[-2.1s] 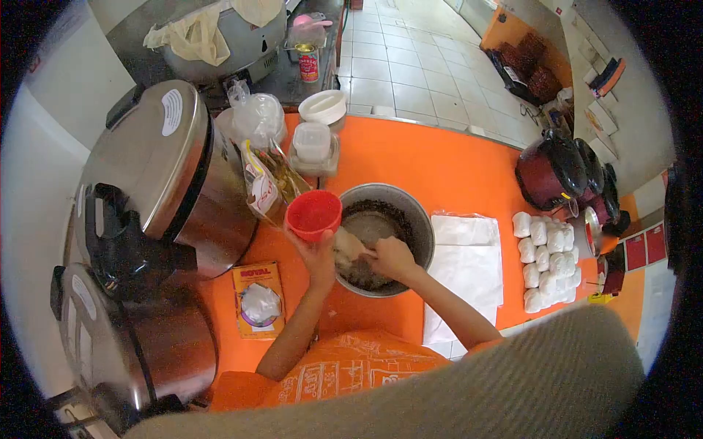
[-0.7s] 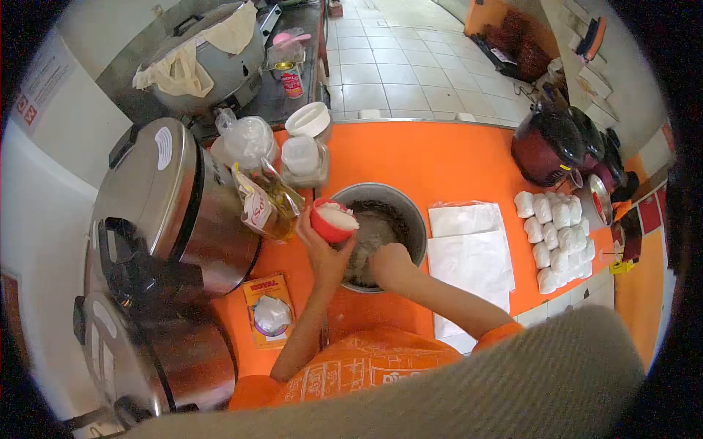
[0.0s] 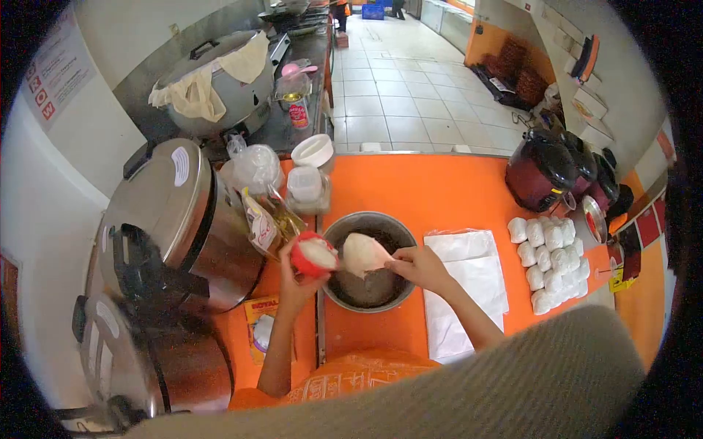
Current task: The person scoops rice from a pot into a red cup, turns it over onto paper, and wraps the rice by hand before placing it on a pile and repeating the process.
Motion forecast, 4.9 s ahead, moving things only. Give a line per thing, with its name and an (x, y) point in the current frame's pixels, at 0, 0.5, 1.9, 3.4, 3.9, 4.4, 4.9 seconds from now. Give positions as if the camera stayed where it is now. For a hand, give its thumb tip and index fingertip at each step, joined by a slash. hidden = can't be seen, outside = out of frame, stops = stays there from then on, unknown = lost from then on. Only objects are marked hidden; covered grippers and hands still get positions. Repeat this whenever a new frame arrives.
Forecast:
red plastic cup: (313, 256) (363, 265) (348, 268) (332, 238) (318, 235) (359, 257) (343, 253)
pale pink rice paddle: (373, 256) (373, 264) (359, 268) (374, 265) (352, 273) (368, 252) (391, 236)
portion of white rice: (319, 255) hidden (351, 272) (334, 232) (318, 230) (363, 249) (350, 246)
left hand: (334, 274)/(303, 237) (370, 283)/(359, 241) (359, 296)/(337, 241) (350, 249)/(317, 219) (338, 251)/(299, 219) (371, 274)/(344, 234) (355, 271)/(330, 226)
right hand: (389, 265)/(396, 264) (396, 299)/(396, 295) (394, 291)/(390, 304) (387, 268)/(390, 268) (372, 276)/(377, 275) (393, 286)/(393, 279) (409, 266)/(415, 259)

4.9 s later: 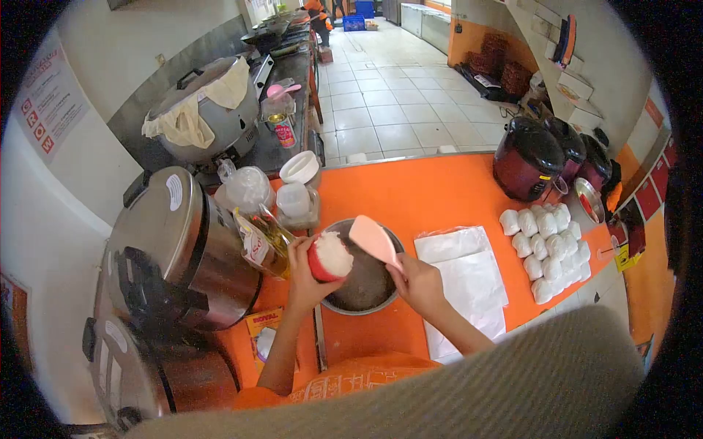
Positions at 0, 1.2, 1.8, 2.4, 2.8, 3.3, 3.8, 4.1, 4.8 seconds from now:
red plastic cup: (326, 260) (469, 295) (468, 299) (466, 303) (466, 305) (506, 266) (524, 267) stops
pale pink rice paddle: (376, 241) (358, 287) stops
portion of white rice: (334, 254) hidden hidden hidden hidden (487, 299) (487, 299) (487, 299) hidden
left hand: (342, 277)/(313, 236) (427, 334)/(430, 297) (449, 327)/(443, 296) (453, 335)/(451, 318) (460, 353)/(460, 345) (459, 350)/(457, 345) (467, 337)/(463, 332) (442, 327)/(432, 319) (469, 296)/(454, 280)
right hand: (391, 268)/(397, 260) (467, 295)/(473, 280) (448, 295)/(451, 277) (471, 316)/(463, 291) (472, 318)/(462, 293) (501, 277)/(509, 247) (506, 316)/(505, 293) (497, 290)/(496, 292) (500, 303)/(495, 292)

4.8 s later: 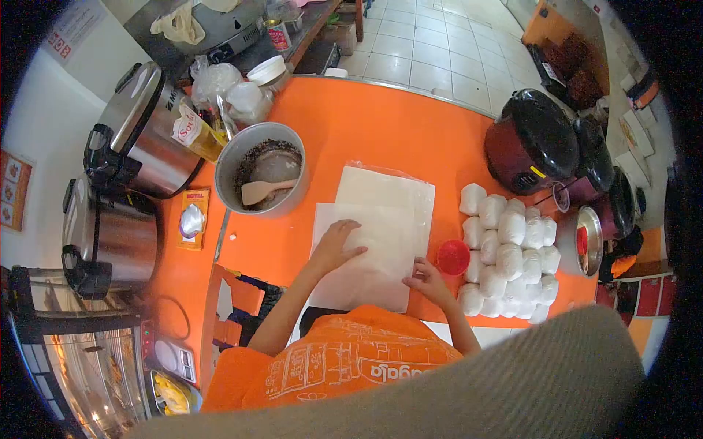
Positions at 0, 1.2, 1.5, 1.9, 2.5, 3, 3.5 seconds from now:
white wrapping paper sheet: (364, 241) (367, 252) (368, 254) (367, 252) (366, 254) (398, 265) (477, 281)
left hand: (365, 251)/(358, 225) (336, 262)/(345, 258) (342, 270)/(348, 264) (341, 260)/(343, 252) (350, 250)/(356, 241) (394, 267)/(396, 259) (452, 320)/(467, 287)
right hand: (402, 280)/(407, 266) (399, 266)/(396, 268) (392, 271)/(390, 264) (395, 259)/(395, 251) (385, 264)/(389, 257) (420, 271)/(403, 258) (511, 286)/(488, 266)

